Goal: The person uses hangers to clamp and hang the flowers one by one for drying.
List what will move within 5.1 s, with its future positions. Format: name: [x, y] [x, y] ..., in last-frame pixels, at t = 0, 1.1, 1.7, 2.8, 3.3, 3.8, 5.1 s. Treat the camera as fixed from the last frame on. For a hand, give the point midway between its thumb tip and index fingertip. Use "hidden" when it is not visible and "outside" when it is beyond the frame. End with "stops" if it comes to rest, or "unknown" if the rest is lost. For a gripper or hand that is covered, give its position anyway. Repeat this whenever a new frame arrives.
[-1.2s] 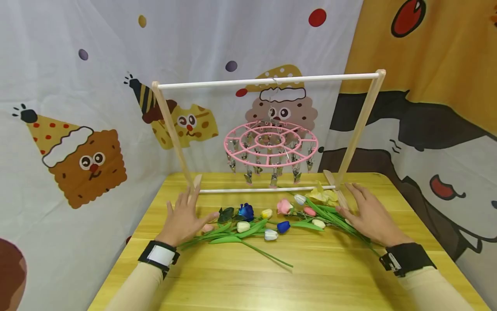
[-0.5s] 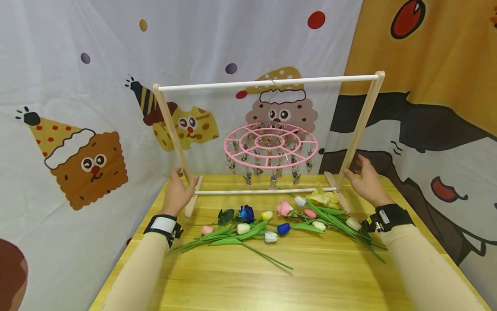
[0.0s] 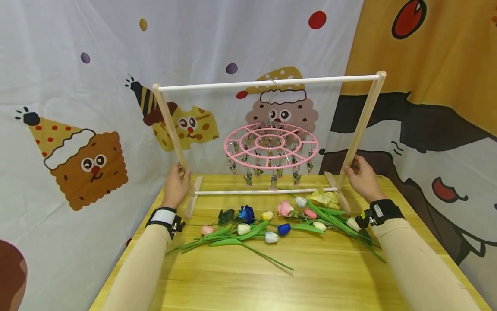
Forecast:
wooden rack with white rails: [269, 82] [274, 85] [277, 87] [280, 90] stops
pink round clip hanger: [272, 147] [275, 150] [277, 153] [280, 158] stops
left hand: [185, 167] [187, 172] [188, 175] [187, 179] [187, 179] [188, 189] [239, 242]
right hand: [352, 160] [355, 167] [361, 172] [366, 178] [368, 179] [367, 190] [359, 236]

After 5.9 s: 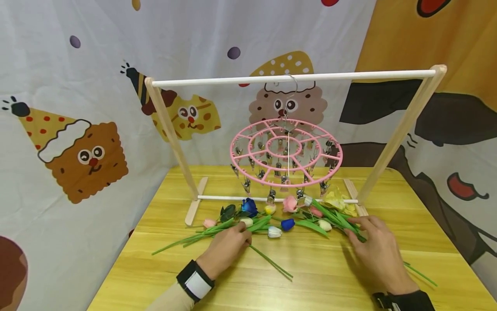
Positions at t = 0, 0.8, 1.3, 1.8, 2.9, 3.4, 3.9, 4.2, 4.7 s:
pale pink tulip: [238, 237] [239, 233] [242, 230] [246, 226] [260, 218] [278, 213] stops
left hand: [252, 246] [253, 237] [249, 228] [255, 223] [244, 223] [242, 226] [243, 218] [247, 210] [263, 205]
right hand: [351, 228] [318, 235] [291, 235] [275, 221] [298, 211] [322, 203] [331, 204] [328, 204] [326, 203]

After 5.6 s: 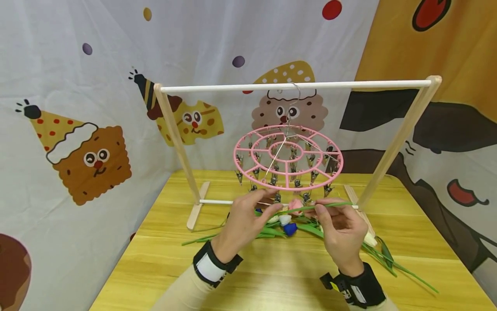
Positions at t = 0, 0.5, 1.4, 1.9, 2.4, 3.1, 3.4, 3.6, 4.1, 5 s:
pale pink tulip: [276, 215] [275, 215] [276, 213] [275, 211] [274, 211] [274, 215] [273, 215] [273, 215] [270, 213] [261, 206]
left hand: [284, 200] [284, 201] [278, 198] [273, 199] [274, 202] [277, 203] [279, 202] [279, 201] [275, 199] [263, 191]
right hand: [321, 205] [319, 205] [320, 207] [317, 207] [316, 208] [314, 210] [313, 211] [313, 211] [309, 212] [311, 218]

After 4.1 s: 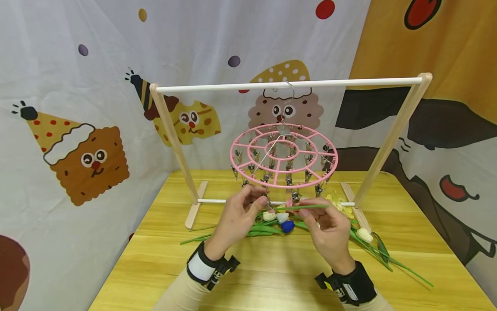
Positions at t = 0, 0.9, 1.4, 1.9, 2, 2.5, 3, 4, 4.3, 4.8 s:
pale pink tulip: [266, 210] [255, 204] [246, 202] [241, 197] [242, 195] [237, 190] [241, 191] [244, 179] stops
white tulip: hidden hidden hidden hidden hidden hidden [328, 217] [328, 213] [325, 212] [308, 215]
left hand: [271, 197] [259, 189] [251, 185] [246, 180] [246, 179] [242, 176] [239, 176] [256, 217] [268, 233] [278, 234]
right hand: [305, 209] [307, 215] [308, 220] [312, 226] [315, 226] [339, 223] [346, 230] [348, 227] [341, 226] [326, 230]

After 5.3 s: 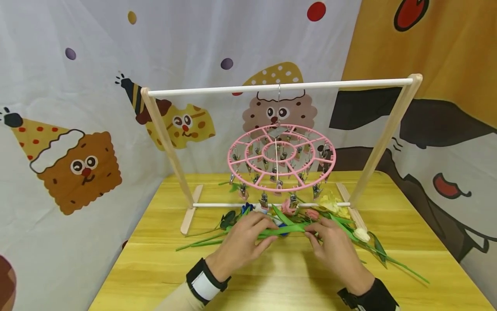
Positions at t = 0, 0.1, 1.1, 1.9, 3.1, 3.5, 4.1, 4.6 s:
white tulip: [288, 225] [285, 226] [271, 232] [267, 226] [267, 228] [264, 228] [260, 227] [257, 221]
left hand: [281, 236] [282, 236] [279, 236] [274, 230] [239, 179] [239, 182] [244, 185] [252, 191]
right hand: [309, 236] [304, 237] [297, 240] [299, 222] [298, 223] [293, 223] [288, 222] [288, 215]

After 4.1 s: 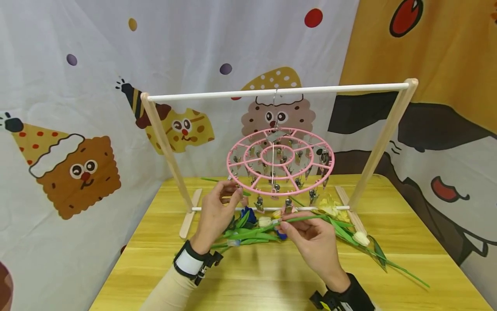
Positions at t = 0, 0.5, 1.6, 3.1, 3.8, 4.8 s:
white tulip: [259, 231] [256, 225] [254, 212] [255, 211] [250, 209] [239, 196]
left hand: [243, 188] [250, 195] [255, 201] [261, 202] [256, 197] [242, 187]
right hand: [287, 225] [286, 218] [283, 216] [279, 216] [280, 220] [287, 224]

